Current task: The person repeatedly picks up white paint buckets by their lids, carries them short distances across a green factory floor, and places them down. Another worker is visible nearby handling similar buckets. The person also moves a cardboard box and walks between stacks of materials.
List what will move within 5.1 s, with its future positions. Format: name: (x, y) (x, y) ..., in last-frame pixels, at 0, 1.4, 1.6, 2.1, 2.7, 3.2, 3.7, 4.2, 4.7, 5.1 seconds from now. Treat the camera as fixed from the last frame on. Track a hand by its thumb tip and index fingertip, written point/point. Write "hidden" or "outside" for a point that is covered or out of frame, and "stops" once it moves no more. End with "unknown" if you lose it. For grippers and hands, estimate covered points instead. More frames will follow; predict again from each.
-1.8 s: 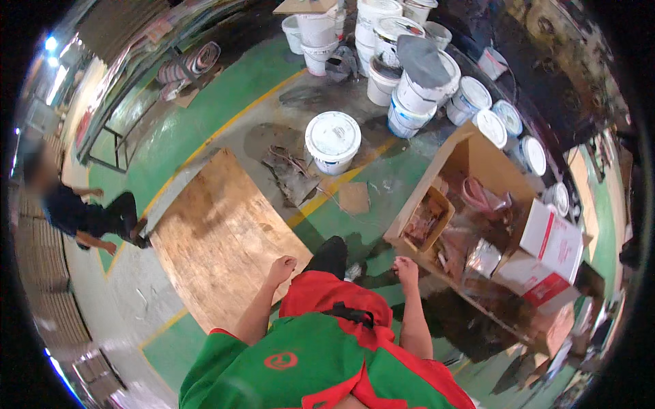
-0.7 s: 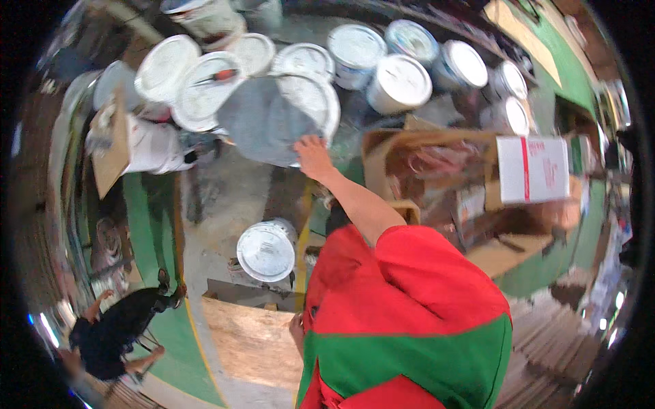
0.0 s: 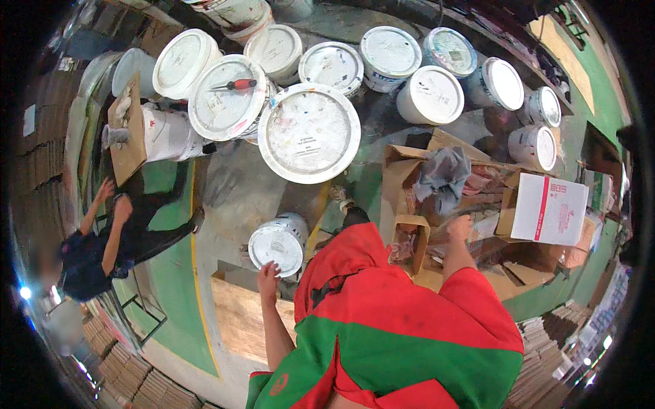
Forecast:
white bucket with speckled lid: (308, 133) (305, 136) (312, 154) (328, 186) (319, 192) (308, 270) (319, 343) (322, 368) (318, 373) (311, 381)
left hand: (272, 265)/(273, 262) (297, 296)/(299, 294) (302, 297)/(303, 294) (313, 296)/(314, 295) (310, 273)/(312, 270) (297, 304)/(308, 291) (298, 363)/(297, 356) (311, 384)/(310, 380) (305, 391)/(306, 384) (375, 386)/(376, 382)
right hand: (457, 214)/(465, 213) (330, 113)/(333, 135) (329, 139)/(335, 154) (329, 164)/(341, 172) (312, 172)/(330, 175) (302, 279)/(303, 276) (305, 364)/(304, 361) (317, 381)/(318, 382) (308, 386)/(311, 386) (305, 391)/(306, 391)

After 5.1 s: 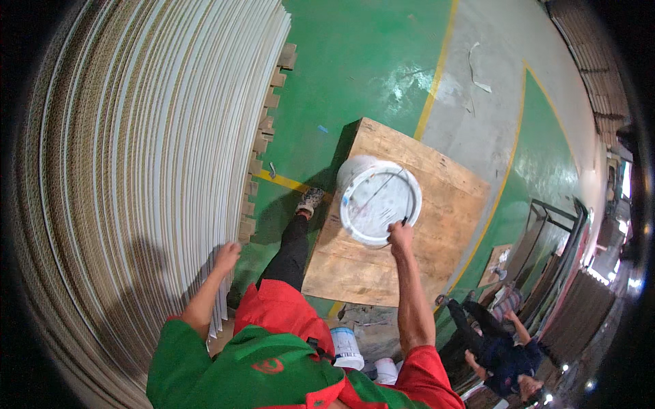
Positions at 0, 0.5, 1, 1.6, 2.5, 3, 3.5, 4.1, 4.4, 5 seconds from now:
white bucket with speckled lid: (377, 199) (399, 148) (400, 150) (394, 142) stops
bucket with blue-stained lid: (312, 344) (312, 344) (312, 344) (312, 344) (312, 344) (312, 344) (312, 344) (309, 359) (314, 368) (365, 363)
left hand: (239, 245)/(240, 249) (246, 312)/(249, 315) (249, 310)/(250, 312) (256, 253)/(258, 254) (347, 371)/(346, 365) (335, 354)/(333, 349) (340, 375)/(339, 370) (299, 381)/(295, 376) (293, 380)/(288, 377) (281, 381)/(276, 377)
right hand: (393, 225)/(392, 227) (435, 156)/(436, 160) (430, 160)/(433, 159) (365, 231)/(360, 225) (258, 368)/(259, 365) (256, 358)/(256, 355) (300, 389)/(299, 384) (308, 383)/(305, 378) (310, 387)/(307, 383) (345, 370)/(343, 367)

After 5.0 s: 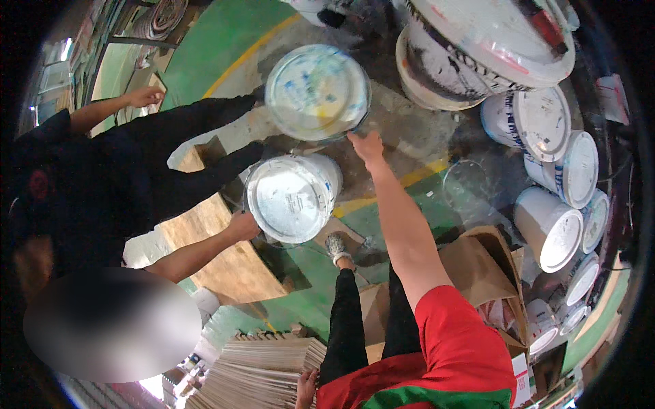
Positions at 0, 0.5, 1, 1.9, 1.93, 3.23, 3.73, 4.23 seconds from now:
red-handled screwdriver: (542, 26) (542, 26) (512, 34) (472, 342) (465, 341) hidden hidden hidden
white bucket with black stains: (486, 43) (486, 43) (486, 43) (486, 43) (486, 43) (473, 33) outside outside
left hand: (315, 370)/(318, 370) (319, 331)/(324, 329) (302, 230)/(303, 222) (436, 201)/(427, 188) (428, 212)/(420, 197) (264, 102)/(274, 109) (300, 96)/(309, 104) (272, 222)/(282, 210)
right hand: (350, 136)/(359, 135) (507, 203)/(507, 203) (504, 30)/(506, 27) (465, 336)/(458, 331) (458, 335)/(450, 332) (546, 98)/(524, 94) (585, 57)/(582, 66) unknown

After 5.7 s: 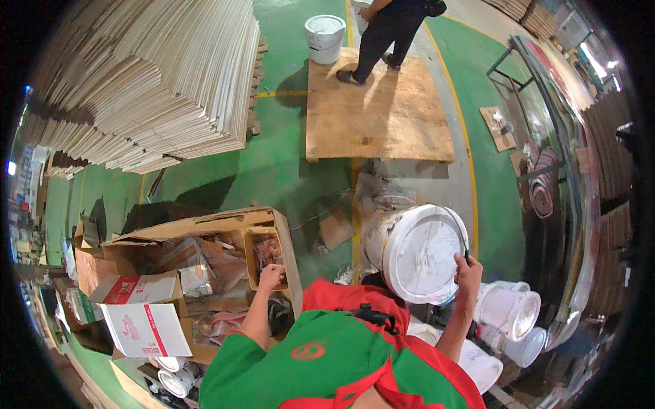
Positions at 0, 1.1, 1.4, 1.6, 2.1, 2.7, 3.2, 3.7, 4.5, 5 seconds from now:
white bucket with black stains: (418, 253) (370, 113) (354, 94) (342, 86) (323, 90) (335, 86) (355, 61) stops
left hand: (282, 265)/(283, 267) (269, 114)/(270, 120) (254, 80)/(254, 86) (260, 58)/(260, 63) (251, 75)/(250, 80) (263, 57)/(263, 62) (296, 75)/(295, 80) (367, 169)/(366, 169) (397, 271)/(399, 267) (386, 274)/(393, 273)
right hand: (456, 255)/(459, 265) (363, 60)/(369, 63) (353, 38)/(353, 41) (340, 32)/(340, 37) (313, 35)/(318, 42) (323, 36)/(328, 40) (321, 124)/(321, 127) (302, 257)/(302, 257) (377, 354)/(378, 347) (380, 351)/(380, 343)

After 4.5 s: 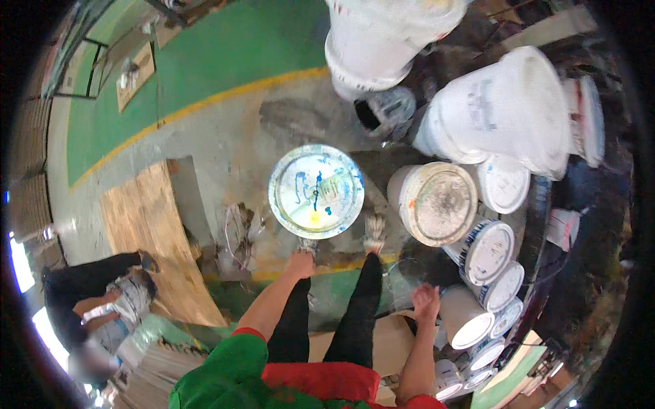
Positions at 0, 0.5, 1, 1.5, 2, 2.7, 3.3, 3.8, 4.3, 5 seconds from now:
bucket with blue-stained lid: (316, 191) (311, 198) (315, 197) (244, 305) (259, 372) (212, 369) (190, 350) (182, 341) (174, 336) (172, 329)
white bucket with dirty brownish lid: (434, 202) (437, 206) (436, 200) (439, 208) (372, 227) (187, 278) (163, 288) stops
left hand: (313, 265)/(308, 254) (324, 256)/(323, 243) (349, 236)/(336, 237) (247, 331)/(251, 340) (247, 374)/(259, 372) (194, 379)/(204, 376) (183, 360)/(189, 359) (164, 349)/(171, 350) (169, 348)/(174, 348) (173, 345)/(176, 341)
right hand: (437, 287)/(426, 286) (442, 232)/(432, 228) (466, 245)/(455, 253) (477, 193)/(476, 197) (385, 252)/(392, 248) (172, 297)/(170, 297) (151, 312)/(150, 304) (172, 297)/(177, 294) (243, 377)/(252, 375) (302, 386)/(303, 380)

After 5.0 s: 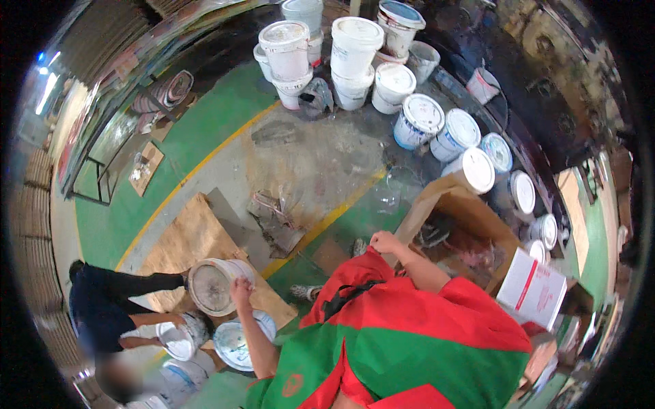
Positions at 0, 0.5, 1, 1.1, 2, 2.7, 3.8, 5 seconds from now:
clean white bucket lid: (358, 31) (358, 31) (358, 31) (358, 31) (348, 16) (362, 39) (360, 43) (357, 48)
left hand: (240, 276)/(243, 276) (300, 241)/(301, 247) (316, 139)/(313, 141) (321, 109)/(318, 110) (334, 46)/(333, 53) (342, 41)/(337, 50) (344, 39)/(336, 47) (338, 46)/(331, 53)
right hand: (373, 245)/(371, 244) (408, 205)/(406, 207) (412, 167)/(412, 171) (409, 146)/(409, 150) (364, 13)/(362, 13) (361, 48)/(360, 45) (346, 17)/(345, 17) outside

